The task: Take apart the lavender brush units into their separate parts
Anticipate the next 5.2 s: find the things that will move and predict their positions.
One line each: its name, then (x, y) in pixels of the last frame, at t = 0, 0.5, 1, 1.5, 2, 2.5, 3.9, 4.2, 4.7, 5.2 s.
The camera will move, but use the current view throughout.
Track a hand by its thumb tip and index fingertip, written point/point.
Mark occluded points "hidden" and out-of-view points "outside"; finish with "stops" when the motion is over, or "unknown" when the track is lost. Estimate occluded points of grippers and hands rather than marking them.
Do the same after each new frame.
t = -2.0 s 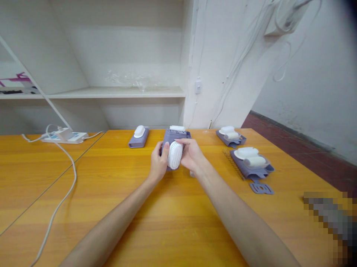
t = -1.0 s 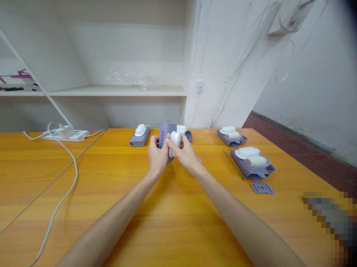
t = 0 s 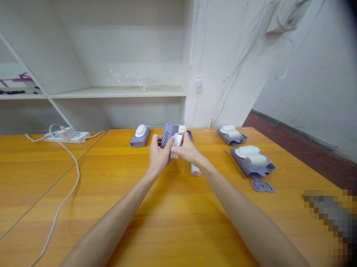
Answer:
lavender perforated brush body: (168, 136) (168, 143) (168, 140) (158, 137) (166, 137) (167, 135) (163, 132) (159, 142) (157, 144) (164, 141)
white oval brush head: (177, 142) (178, 146) (179, 142) (176, 156) (175, 170) stops
lavender end cap: (168, 161) (164, 166) (165, 161) (160, 152) (169, 155) (170, 155) (173, 155) (174, 159) (172, 162) (182, 153)
left hand: (173, 138)/(166, 142) (177, 138)/(170, 133) (174, 134)/(171, 132) (154, 126)/(160, 129) (161, 128)/(172, 129) (164, 127)/(169, 129) (163, 123)/(158, 120) (159, 123)/(152, 122) (155, 119)/(153, 125) (165, 129)/(162, 127)
right hand: (171, 148)/(177, 137) (175, 147)/(175, 137) (175, 148)/(177, 136) (178, 167)/(178, 155) (170, 150)/(168, 150) (170, 151)/(169, 152) (172, 155)/(173, 154) (171, 160)/(173, 158) (171, 163)/(173, 162) (182, 153)/(182, 155)

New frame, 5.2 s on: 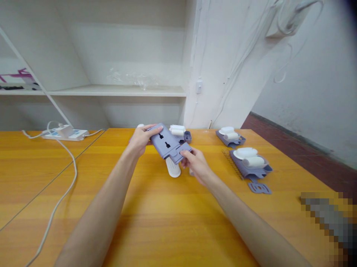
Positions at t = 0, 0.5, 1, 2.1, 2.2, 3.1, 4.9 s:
lavender perforated brush body: (163, 141) (169, 132) (156, 158) (157, 165) (157, 165) (157, 165) hidden
lavender end cap: (181, 153) (184, 154) (198, 147) (184, 157) (184, 158) (186, 161) (186, 157)
thin wire brush: hidden hidden (189, 135) (160, 124) (157, 120) (160, 123) (142, 154)
flat lavender slotted plate: hidden hidden (181, 124) (161, 118) (156, 112) (192, 142) hidden
left hand: (164, 128)/(162, 126) (161, 120)/(156, 125) (153, 144)/(146, 146) (160, 127)/(162, 122) (164, 125)/(164, 117) (183, 136)/(178, 132) unknown
right hand: (181, 153)/(181, 155) (185, 151)/(185, 154) (200, 145)/(196, 141) (189, 161)/(183, 144) (187, 163)/(180, 146) (182, 140)/(183, 152) (178, 167)/(182, 158)

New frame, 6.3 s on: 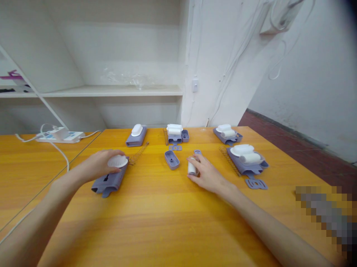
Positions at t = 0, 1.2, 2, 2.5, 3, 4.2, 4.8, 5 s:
lavender end cap: (172, 159) (173, 162) hidden hidden (86, 183) stops
white lint roll: (192, 168) (106, 179) stops
clear plastic roller cover: (194, 171) (107, 182) (103, 180) stops
thin wire brush: (138, 154) (138, 154) (138, 154) (138, 154) (145, 148) hidden (132, 172) (132, 172)
flat lavender slotted plate: (197, 154) (197, 154) (198, 154) (196, 158) (110, 223) hidden (99, 205) (99, 205)
lavender perforated brush body: (137, 137) (137, 137) (137, 137) (137, 137) (137, 137) (137, 135) (148, 147) (163, 164)
white oval brush head: (137, 130) (137, 130) (137, 130) (137, 130) (137, 130) (138, 129) (146, 140) (163, 157)
lavender end cap: (134, 144) (134, 144) (134, 144) (134, 144) (134, 144) (129, 142) (154, 165) (165, 176)
left hand: (122, 166)/(124, 153) (102, 184)/(106, 176) unknown
right hand: (190, 175)/(187, 160) (178, 173)/(176, 170) (192, 167)/(189, 165) (190, 173)/(189, 164) outside/(117, 246) (96, 254)/(100, 225) (138, 263)/(143, 250) (172, 220)/(165, 208)

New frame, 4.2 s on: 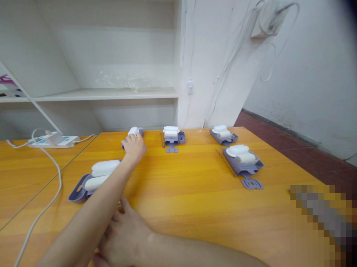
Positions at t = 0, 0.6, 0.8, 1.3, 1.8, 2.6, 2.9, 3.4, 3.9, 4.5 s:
lavender perforated brush body: (133, 138) (144, 150) (158, 167) (177, 176) (172, 164) (166, 155) (169, 156) (172, 158) (167, 156) (171, 155)
white oval brush head: (133, 132) (141, 143) (158, 160) (175, 168) (170, 157) (162, 148) (165, 150) (167, 152) (162, 150) (168, 143)
lavender end cap: (124, 145) (149, 169) (161, 179) hidden hidden hidden hidden hidden hidden (161, 173)
clear plastic roller cover: hidden hidden (158, 150) (190, 176) (183, 160) (191, 156) (186, 169) (187, 174) stops
white lint roll: hidden hidden hidden (189, 175) (182, 159) (177, 152) (181, 152) (186, 156) (186, 165) (183, 174)
left hand: (142, 143)/(137, 138) (152, 159)/(150, 157) (157, 188)/(159, 182) (175, 186)/(174, 161) (172, 172)/(170, 156) (165, 164)/(166, 146) (167, 165)/(168, 145) (171, 168)/(171, 148) (166, 165)/(162, 149) (176, 144)/(171, 136)
right hand: (88, 264)/(94, 233) outside/(138, 257) (167, 225)/(160, 212) (185, 190)/(178, 164) (181, 174)/(177, 154) (188, 167)/(189, 149) (181, 171)/(185, 147) (180, 168)/(191, 156) (190, 173)/(189, 152) (182, 136)/(181, 132)

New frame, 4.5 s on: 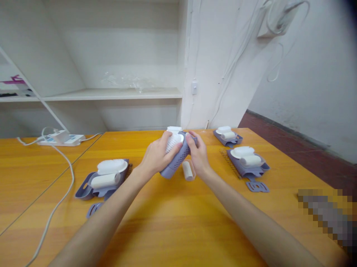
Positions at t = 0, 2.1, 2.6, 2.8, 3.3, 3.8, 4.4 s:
lavender perforated brush body: (177, 155) hidden hidden (193, 145) (191, 144) stops
white oval brush head: (173, 143) (179, 141) (172, 137) (166, 152) (162, 159) (157, 169) (157, 169)
lavender end cap: (167, 173) hidden hidden (183, 158) (186, 164) (188, 168) (186, 165)
left hand: (181, 144)/(176, 136) (183, 137)/(182, 138) (171, 132)/(170, 133) (169, 149)/(164, 149) (185, 156)/(184, 152) (189, 165)/(189, 155) (192, 168)/(188, 155)

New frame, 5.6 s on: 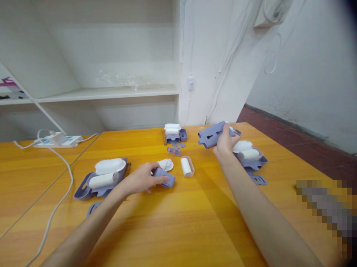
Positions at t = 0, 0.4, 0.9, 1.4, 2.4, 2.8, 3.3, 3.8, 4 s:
lavender perforated brush body: (213, 135) (201, 156) (204, 155) (204, 155) (204, 155) (204, 155) (202, 152) (189, 146) (178, 148)
lavender end cap: (165, 178) (167, 164) (179, 144) (168, 180) (173, 177) stops
flat lavender slotted plate: (173, 151) (173, 139) (165, 120) (140, 120) (185, 139) (184, 153) (179, 147) (179, 147) hidden
thin wire brush: (168, 161) (168, 148) (171, 132) (147, 131) (177, 143) (173, 151) hidden hidden hidden
left hand: (169, 178)/(165, 176) (171, 164)/(164, 168) (172, 134)/(173, 138) (151, 126)/(154, 129) (176, 142)/(177, 152) (174, 153)/(168, 157) (174, 154)/(171, 155) (177, 145)/(175, 145) (181, 138)/(178, 140)
right hand: (227, 123)/(230, 128) (195, 140)/(201, 140) (179, 135)/(179, 137) (163, 172)/(176, 172) (188, 130)/(182, 132) (183, 140)/(187, 140) (196, 142)/(204, 140) (184, 137)/(194, 132) (181, 134)/(183, 130)

